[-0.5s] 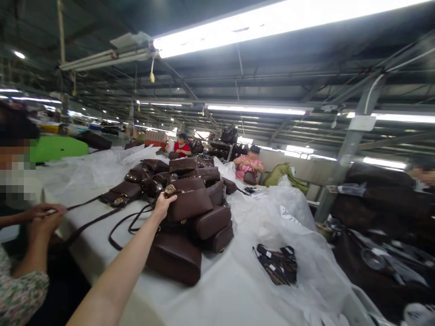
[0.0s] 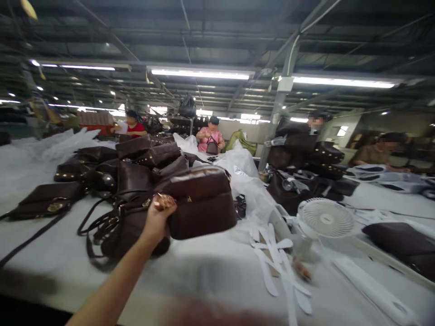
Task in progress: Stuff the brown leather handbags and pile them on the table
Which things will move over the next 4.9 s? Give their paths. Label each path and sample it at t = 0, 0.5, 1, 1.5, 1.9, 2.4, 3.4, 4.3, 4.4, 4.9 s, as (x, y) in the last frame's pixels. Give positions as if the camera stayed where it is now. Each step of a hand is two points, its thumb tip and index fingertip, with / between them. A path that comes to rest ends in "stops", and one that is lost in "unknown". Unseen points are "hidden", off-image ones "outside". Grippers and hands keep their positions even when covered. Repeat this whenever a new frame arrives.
brown leather handbag with gold emblem: (200, 204) (220, 244) (220, 246) (226, 248) (220, 245) (214, 252) (214, 252) (209, 255) stops
black hang tag with string: hidden hidden hidden hidden (249, 189) (249, 196) outside hidden hidden hidden
left hand: (176, 204)/(170, 195) (200, 245)/(196, 233) (195, 267)/(196, 242) (196, 247)/(197, 250) (197, 263)/(196, 241) unknown

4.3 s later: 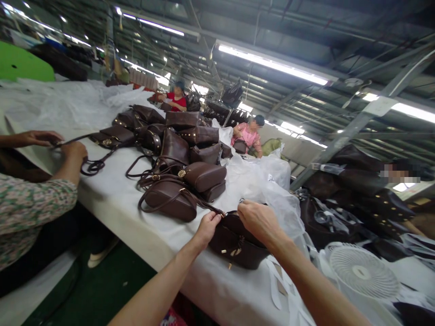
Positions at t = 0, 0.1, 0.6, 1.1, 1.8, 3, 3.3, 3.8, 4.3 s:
black hang tag with string: hidden hidden hidden hidden (232, 242) (218, 202) (208, 211) (200, 231) (190, 253)
left hand: (224, 214)/(226, 215) (224, 214)/(226, 215) (223, 218)/(227, 217) (210, 214)/(213, 218) (214, 217)/(214, 216) (210, 209)/(209, 207) (201, 202)/(203, 199) (211, 208)/(212, 202) (169, 233)/(174, 232)
right hand: (239, 210)/(241, 216) (240, 210)/(241, 215) (229, 210)/(230, 216) (217, 214)/(216, 216) (220, 208)/(219, 211) (219, 200)/(217, 206) (212, 209)/(208, 210) (209, 209)/(208, 212) (230, 222)/(230, 214)

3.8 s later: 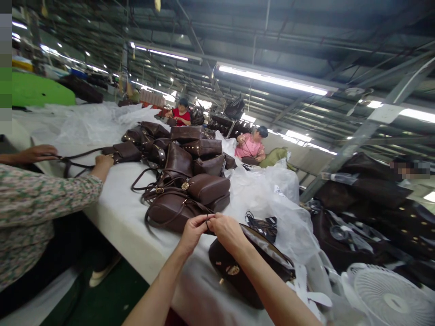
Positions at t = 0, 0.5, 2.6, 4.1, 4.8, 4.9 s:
brown leather handbag with gold emblem: (250, 266) (247, 265) (257, 288) (234, 263) (231, 262) (230, 261)
black hang tag with string: (200, 245) (187, 266) stops
left hand: (214, 223)/(216, 216) (171, 250)/(176, 249) (243, 189)/(233, 189) (205, 160)/(202, 171) (249, 205)/(238, 200) (240, 190)/(228, 190)
right hand: (212, 224)/(211, 227) (235, 238)/(235, 229) outside (273, 239)/(266, 242) (261, 196)/(263, 198) (271, 198)/(270, 201)

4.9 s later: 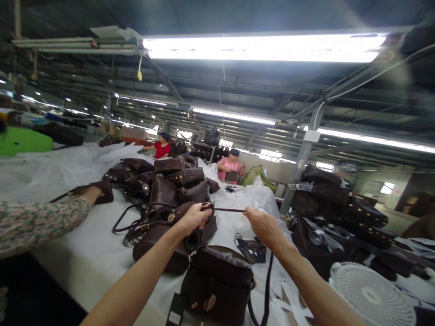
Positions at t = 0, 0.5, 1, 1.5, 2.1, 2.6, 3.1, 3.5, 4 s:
brown leather handbag with gold emblem: (217, 285) (218, 286) (217, 286) (220, 279) (225, 279) (227, 276) (230, 274) (230, 274) (230, 271)
left hand: (218, 213)/(208, 214) (203, 196)/(199, 204) (228, 231)/(226, 218) (227, 236)/(237, 226) (233, 242)/(228, 239) (233, 229)/(224, 230) (234, 230)/(226, 231) (229, 228)/(229, 231) (234, 229)/(230, 231)
right hand: (245, 216)/(245, 218) (232, 236)/(231, 244) (226, 221)/(225, 226) (230, 219)/(222, 215) (240, 222)/(234, 218) (291, 324)/outside (282, 318)/(282, 313) outside outside

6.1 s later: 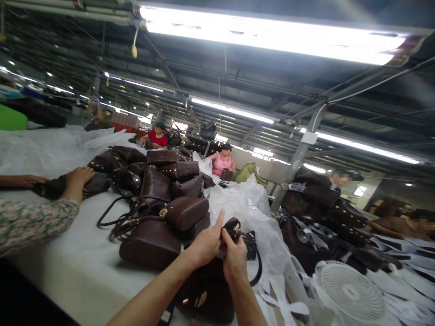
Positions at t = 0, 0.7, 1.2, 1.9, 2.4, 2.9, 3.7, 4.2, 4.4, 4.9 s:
brown leather handbag with gold emblem: (209, 292) (211, 288) (213, 290) (214, 290) (215, 289) (215, 287) (216, 288) (218, 284) (223, 282) (229, 285)
white paper tie strip: (222, 251) (222, 241) (230, 246) (223, 242) (225, 240) (226, 234) (228, 233) (227, 231) (233, 236) (236, 242)
left hand: (222, 242)/(224, 215) (220, 228)/(221, 234) (223, 237)/(226, 242) (220, 235)/(225, 237) (219, 238)/(221, 242) (218, 236)/(220, 240) (235, 255)/(241, 244) (228, 241)/(238, 231) (216, 232)/(224, 232) (220, 283)/(220, 282)
right hand: (223, 229)/(226, 228) (215, 237)/(220, 237) (228, 250)/(223, 237) (221, 237)/(223, 246) (226, 230)/(226, 232) (227, 215)/(227, 219) (223, 210)/(223, 215) (231, 244)/(234, 239) (232, 240)/(238, 250) (237, 246)/(239, 257)

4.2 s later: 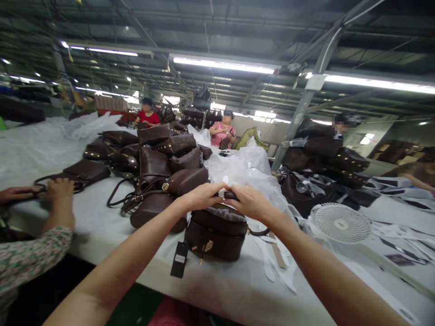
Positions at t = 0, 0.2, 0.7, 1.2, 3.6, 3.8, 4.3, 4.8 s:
brown leather handbag with gold emblem: (217, 235) (219, 233) (227, 234) (227, 228) (221, 234) stops
white paper tie strip: (222, 193) (227, 196) (231, 200) (232, 202) hidden hidden hidden hidden
left hand: (223, 201)/(232, 191) (208, 195)/(216, 193) (220, 234)/(220, 233) (223, 233)/(223, 232) (212, 235)/(213, 237) (210, 238)/(212, 236) (212, 237)/(212, 240) (212, 231)/(212, 233)
right hand: (226, 203)/(229, 199) (227, 199)/(233, 206) (232, 203)/(235, 212) (236, 207)/(232, 211) (226, 214)/(213, 212) (224, 214)/(213, 211) (214, 220)/(214, 223) (205, 228)/(205, 226)

